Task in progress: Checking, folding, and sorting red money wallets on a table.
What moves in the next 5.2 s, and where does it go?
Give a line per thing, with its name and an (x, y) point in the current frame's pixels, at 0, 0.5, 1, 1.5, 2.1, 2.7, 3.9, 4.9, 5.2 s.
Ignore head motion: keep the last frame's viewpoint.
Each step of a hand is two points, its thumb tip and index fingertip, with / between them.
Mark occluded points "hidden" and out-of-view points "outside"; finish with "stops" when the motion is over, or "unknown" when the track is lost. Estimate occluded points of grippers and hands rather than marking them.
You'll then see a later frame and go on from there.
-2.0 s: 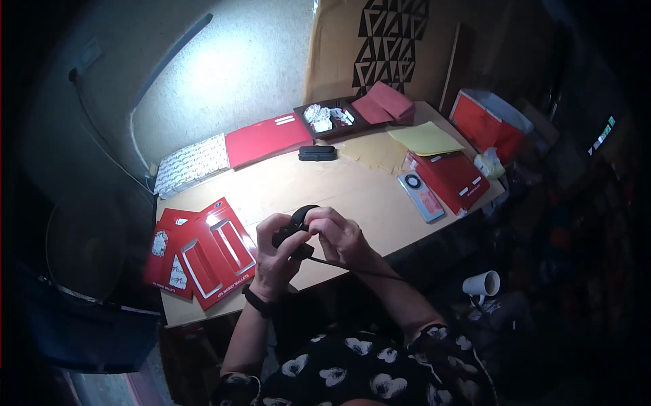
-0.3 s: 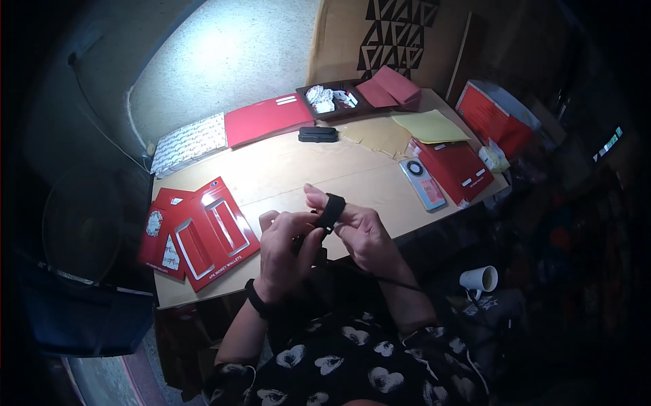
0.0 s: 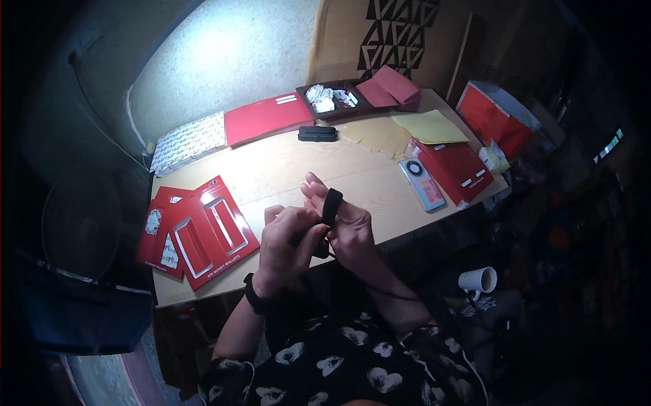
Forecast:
left hand: (321, 229)/(318, 219) (332, 233)/(336, 219) (347, 250)/(294, 206) (335, 233)/(298, 188) (315, 231)/(327, 204) (345, 233)/(346, 211) (146, 281)/(143, 272) (187, 395)/(171, 384) (274, 270)/(247, 230)
right hand: (319, 217)/(312, 185) (302, 209)/(327, 140) (324, 197)/(361, 128) (336, 177)/(321, 160) (345, 168)/(340, 140) (341, 139)/(357, 112) (283, 190)/(278, 186) (332, 178)/(325, 173) (310, 169)/(296, 164)

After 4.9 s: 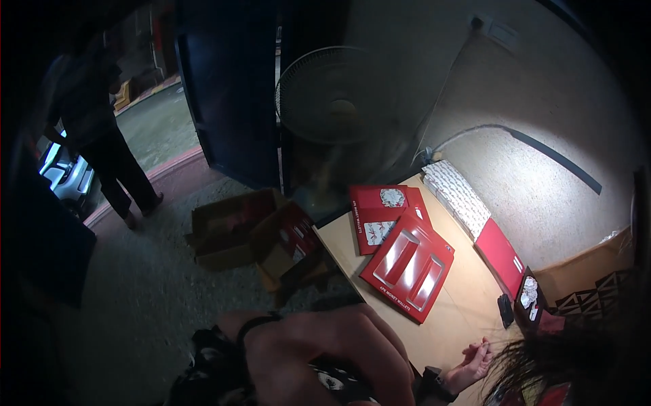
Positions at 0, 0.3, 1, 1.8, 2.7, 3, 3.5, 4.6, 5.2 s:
left hand: (359, 380)/(371, 362) (438, 359)/(447, 315) (446, 382)/(457, 354) (340, 252)/(347, 241) (355, 226)/(356, 211) (373, 240)/(373, 232) (384, 233)/(381, 222) (339, 254)/(345, 247) (370, 272)/(369, 255)
right hand: (484, 346)/(484, 338) (496, 332)/(495, 319) (492, 346)/(496, 337) (433, 343)/(436, 333) (433, 322)/(435, 313) (389, 246)/(390, 230) (375, 279)/(376, 256) (442, 292)/(440, 283) (436, 300)/(437, 294)

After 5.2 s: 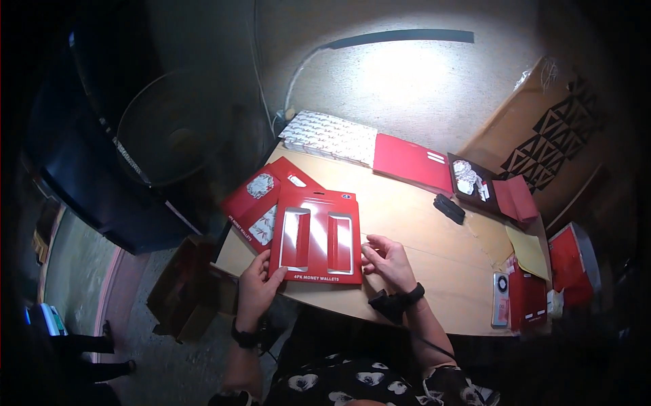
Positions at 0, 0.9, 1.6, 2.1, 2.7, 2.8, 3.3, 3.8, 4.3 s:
empty red money wallet box: (317, 236) (346, 251) (317, 258) (310, 261) (271, 253) (259, 257) (283, 263) (356, 263) (392, 254)
left hand: (282, 267)/(274, 250) (302, 234)/(305, 221) (261, 250)/(261, 234) (286, 240)/(288, 222) (246, 228)/(243, 213) (241, 232)/(236, 216) (239, 228)/(227, 209) (315, 253)/(312, 236) (342, 268)/(345, 257)
right hand: (365, 247)/(366, 238) (389, 246)/(382, 241) (361, 244)/(351, 242) (354, 245)/(343, 238) (303, 230)/(292, 224) (292, 230)/(282, 226) (136, 269)/(124, 263) (365, 247)/(354, 235) (426, 273)/(417, 269)

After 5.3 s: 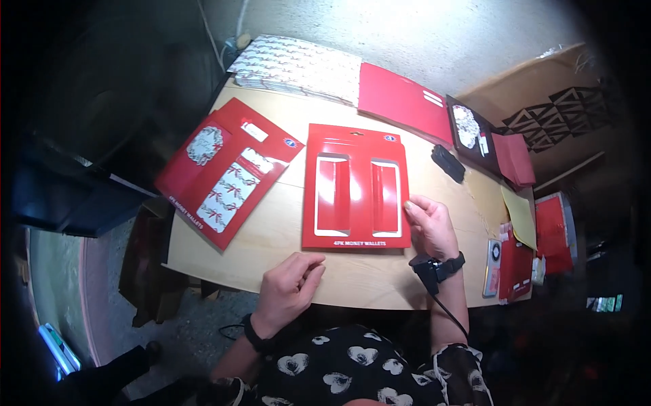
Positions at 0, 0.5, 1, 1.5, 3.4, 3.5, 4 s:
empty red money wallet box: (356, 189) (364, 184) (367, 183) (270, 166) stops
red box filled with patterned money wallets: (229, 171) (223, 175) (235, 175) (204, 176) stops
left hand: (318, 271)/(318, 262) (165, 220)/(162, 205) (168, 206)/(167, 194) (161, 208)/(164, 189) (412, 329)/(425, 280) (417, 323)/(432, 278) (426, 308)/(431, 279)
right hand: (408, 204)/(399, 201) (421, 199)/(412, 193) (424, 201)/(413, 193) (340, 183)/(348, 162) (445, 184)/(449, 176) (452, 185)/(451, 177) (439, 211)/(430, 204)

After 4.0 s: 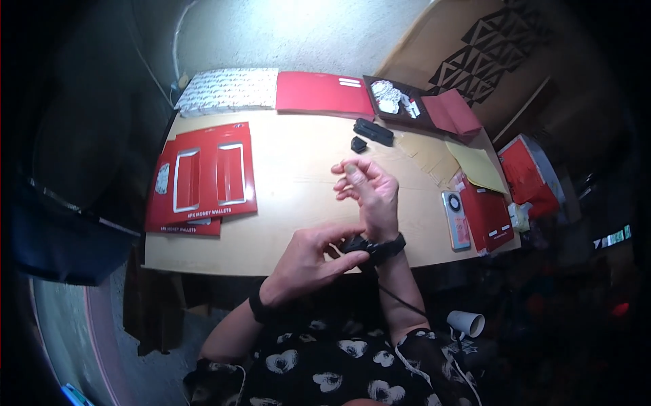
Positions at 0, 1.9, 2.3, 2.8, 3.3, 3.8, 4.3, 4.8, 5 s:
left hand: (363, 259)/(364, 231) (407, 203)/(403, 204) (394, 195)/(396, 201) (388, 209)/(392, 203) (385, 209)/(385, 203) (384, 208)/(386, 202) stops
right hand: (350, 166)/(342, 164) (390, 150)/(386, 145) (381, 149)/(377, 142) (371, 149)/(364, 143) (374, 153)/(367, 145) (367, 157)/(362, 143) (367, 157)/(364, 143) (362, 162)/(354, 148) (361, 162)/(355, 144)

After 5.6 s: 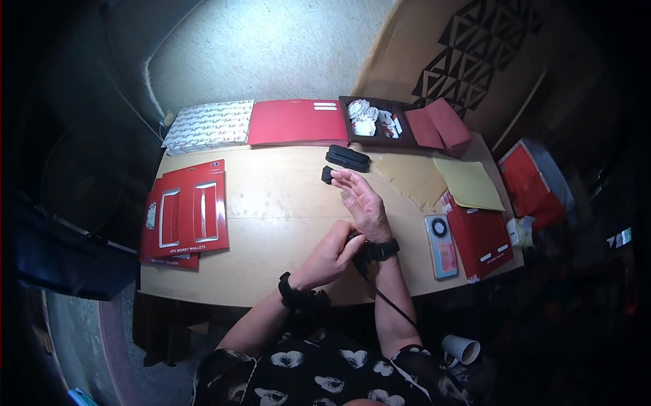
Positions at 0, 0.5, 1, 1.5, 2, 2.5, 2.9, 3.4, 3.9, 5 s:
small black lens cap: hidden hidden hidden (362, 234) (352, 236) (343, 235) (341, 233) (328, 210) (312, 181) (318, 183)
left hand: (359, 236)/(362, 231) (358, 236)/(363, 240) (360, 241)/(364, 239) (370, 246)/(372, 236) (367, 237)/(363, 227) (354, 228)/(353, 223) (353, 229)/(343, 211) (339, 203)/(339, 190) (319, 190)/(312, 169) (211, 184)/(214, 170)
right hand: (341, 192)/(341, 170) (342, 197)/(341, 174) (343, 202)/(341, 177) (371, 176)/(359, 160) (347, 182)/(335, 173) (341, 181)/(330, 171) (335, 184)/(327, 171) (347, 179)/(336, 168) (388, 179)/(380, 173) (243, 300)/(243, 282)

